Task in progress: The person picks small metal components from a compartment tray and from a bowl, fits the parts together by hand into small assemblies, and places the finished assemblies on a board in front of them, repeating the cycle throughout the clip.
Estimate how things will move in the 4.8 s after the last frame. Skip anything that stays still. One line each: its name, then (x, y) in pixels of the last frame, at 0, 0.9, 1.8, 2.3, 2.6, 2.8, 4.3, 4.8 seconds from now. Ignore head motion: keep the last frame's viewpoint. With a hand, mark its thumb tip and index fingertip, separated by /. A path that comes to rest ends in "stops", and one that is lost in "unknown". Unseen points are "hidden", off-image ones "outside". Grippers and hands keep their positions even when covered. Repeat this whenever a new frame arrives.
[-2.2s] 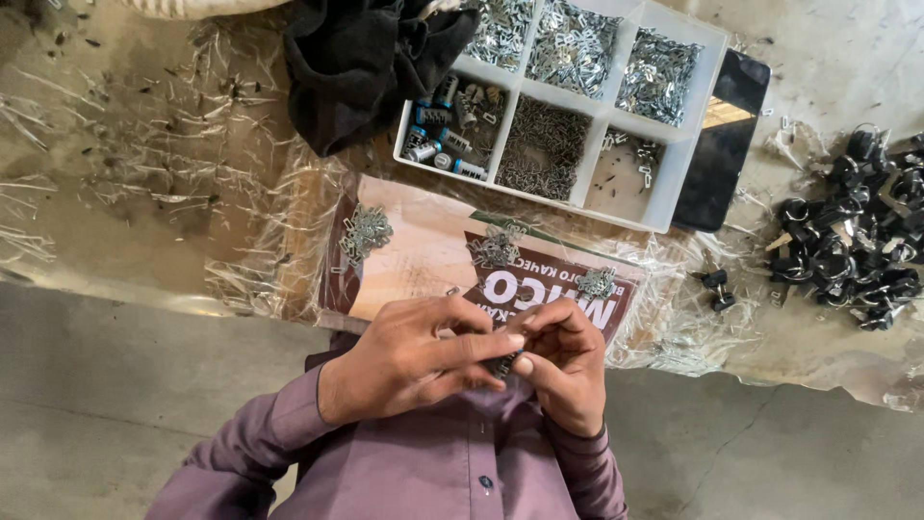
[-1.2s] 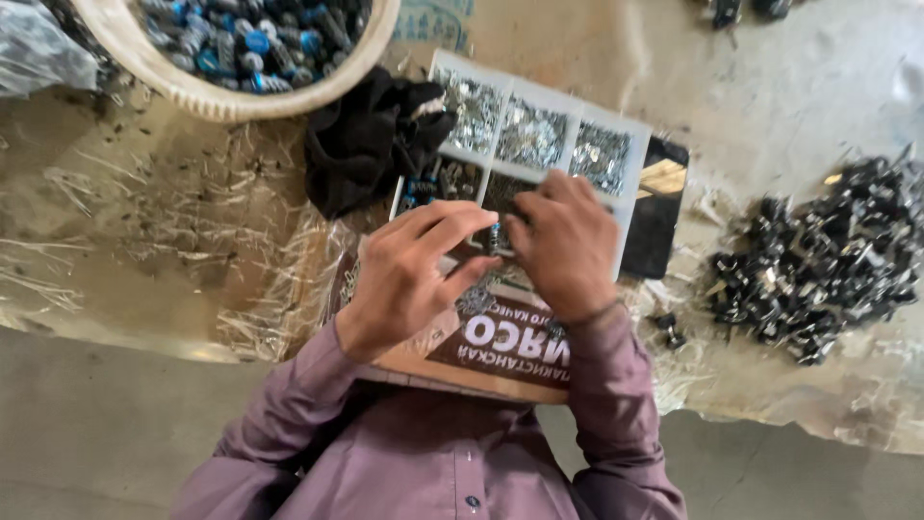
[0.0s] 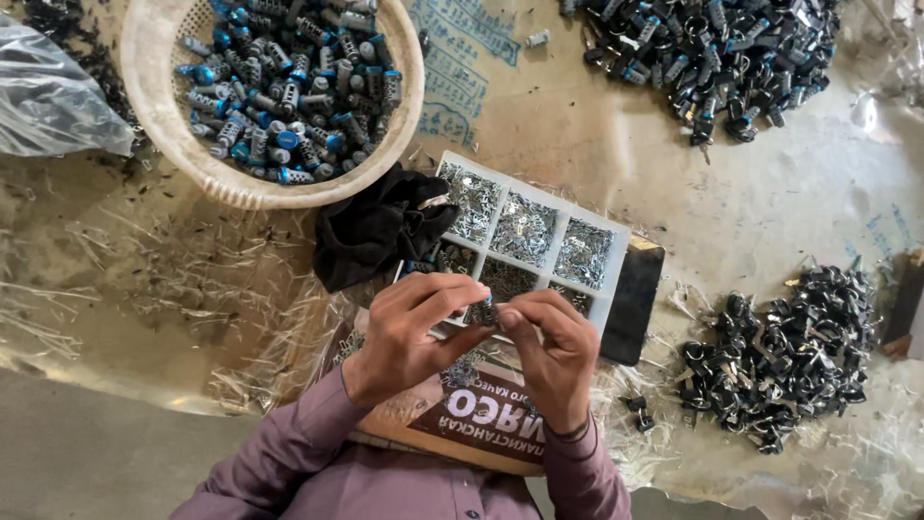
grey lock cylinder with blue cap: (487, 309) (485, 311) (485, 309) (479, 313) (474, 320) (474, 324) (473, 360) (471, 402)
left hand: (489, 329)/(481, 292) (482, 330)/(479, 295) (485, 329)/(481, 292) (483, 328)/(478, 292) (477, 334)/(474, 299) (476, 338)/(475, 304) (476, 373)/(470, 338) (472, 417)/(467, 384)
right hand: (509, 313)/(507, 312) (494, 293)/(498, 286) (501, 294)/(510, 283) (519, 290)/(529, 281) (505, 319)/(507, 308) (497, 329)/(495, 318) (507, 336)/(520, 312) (504, 428)/(490, 377)

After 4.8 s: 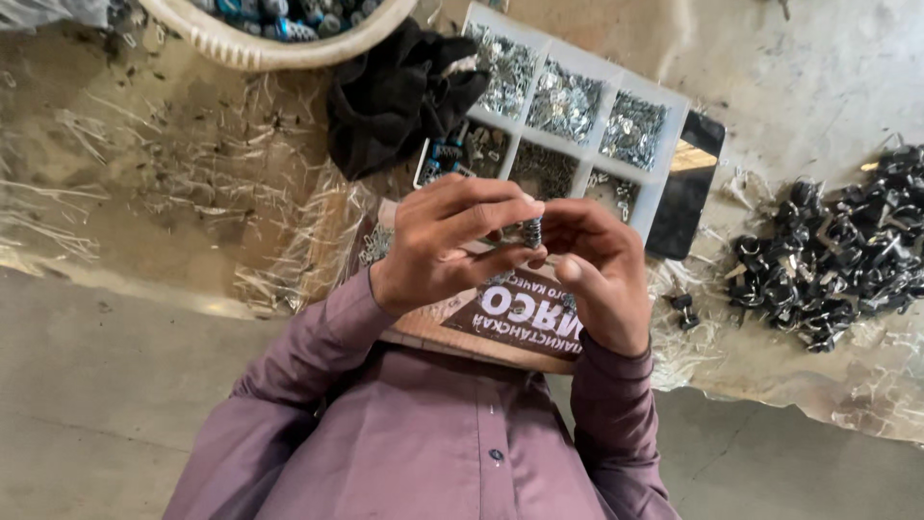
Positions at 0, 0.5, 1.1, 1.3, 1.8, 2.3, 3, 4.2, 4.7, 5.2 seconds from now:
grey lock cylinder with blue cap: (533, 231) (447, 280) (437, 321) (406, 312) (399, 288) (434, 296) (472, 315) (545, 351) (529, 354) (528, 344)
left hand: (532, 251)/(530, 205) (467, 303)/(436, 255) (447, 336)/(424, 298) (419, 329)/(392, 292) (413, 302)/(385, 266) (446, 312)/(426, 274) (479, 332)/(465, 298) (542, 373)/(549, 334) (531, 372)/(528, 337) (530, 365)/(529, 327)
right hand: (568, 262)/(547, 217) (444, 357)/(463, 322) (451, 350)/(450, 347) (421, 320)/(430, 311) (445, 348)/(454, 341) (442, 347)/(474, 309) (526, 499)/(529, 494) (645, 489)/(635, 453) unknown

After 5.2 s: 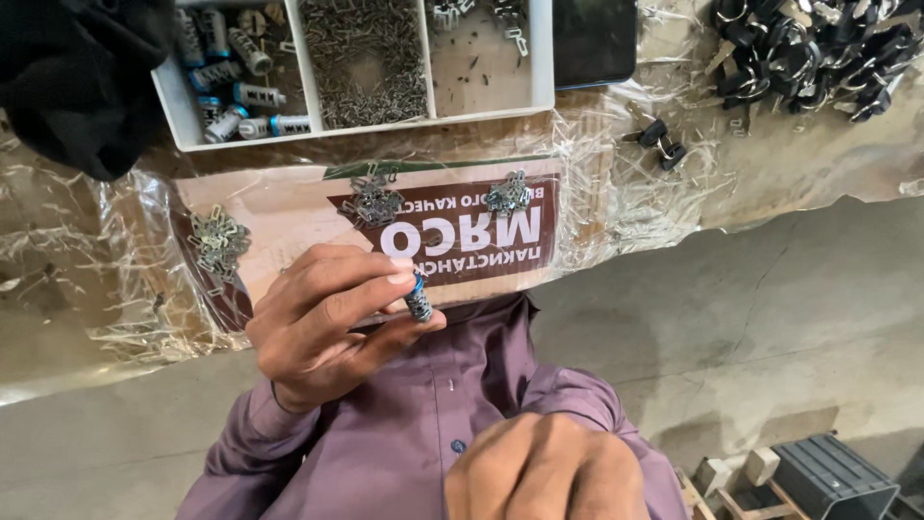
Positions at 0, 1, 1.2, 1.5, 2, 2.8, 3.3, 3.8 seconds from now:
grey lock cylinder with blue cap: (417, 298) (264, 266) (280, 268) (360, 284) (412, 300) (405, 316) (93, 350) (108, 337)
left hand: (441, 319)/(400, 278) (290, 275)/(234, 247) (311, 281)/(248, 245) (379, 310)/(342, 264) (418, 325)/(405, 277) (414, 342)/(394, 288) (140, 346)/(43, 334) (146, 346)/(58, 320)
right hand: outside (401, 306)/(406, 249) (379, 313)/(397, 222) (431, 313)/(432, 295) (449, 291)/(453, 285) (432, 304)/(430, 281) (261, 327)/(223, 266) (271, 336)/(236, 307)

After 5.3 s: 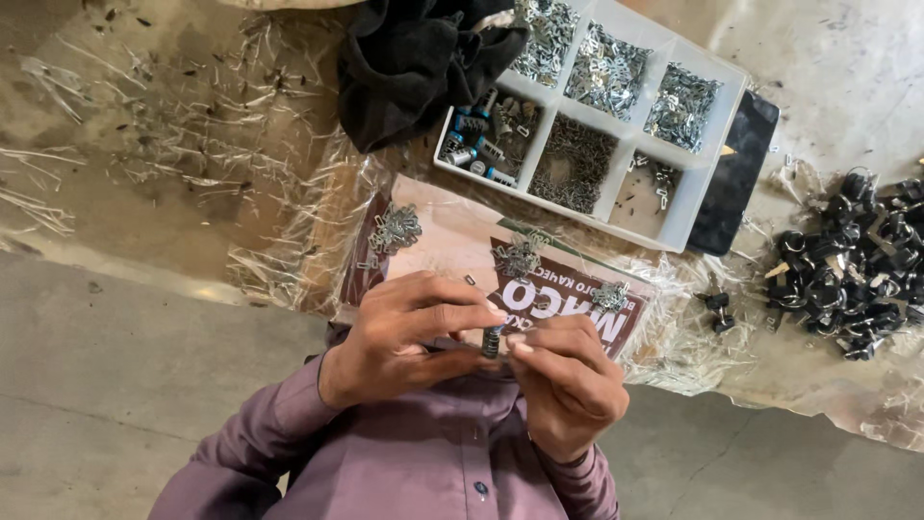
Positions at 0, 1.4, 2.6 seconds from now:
grey lock cylinder with blue cap: (491, 339) (563, 336) (562, 328)
black-headed keys on a ring: (719, 312) (731, 326) (576, 323)
left hand: (488, 363)/(493, 314) (550, 342)/(568, 322) (552, 341)/(561, 314)
right hand: (509, 347)/(522, 342) (737, 314)/(759, 312) (581, 336)/(585, 316)

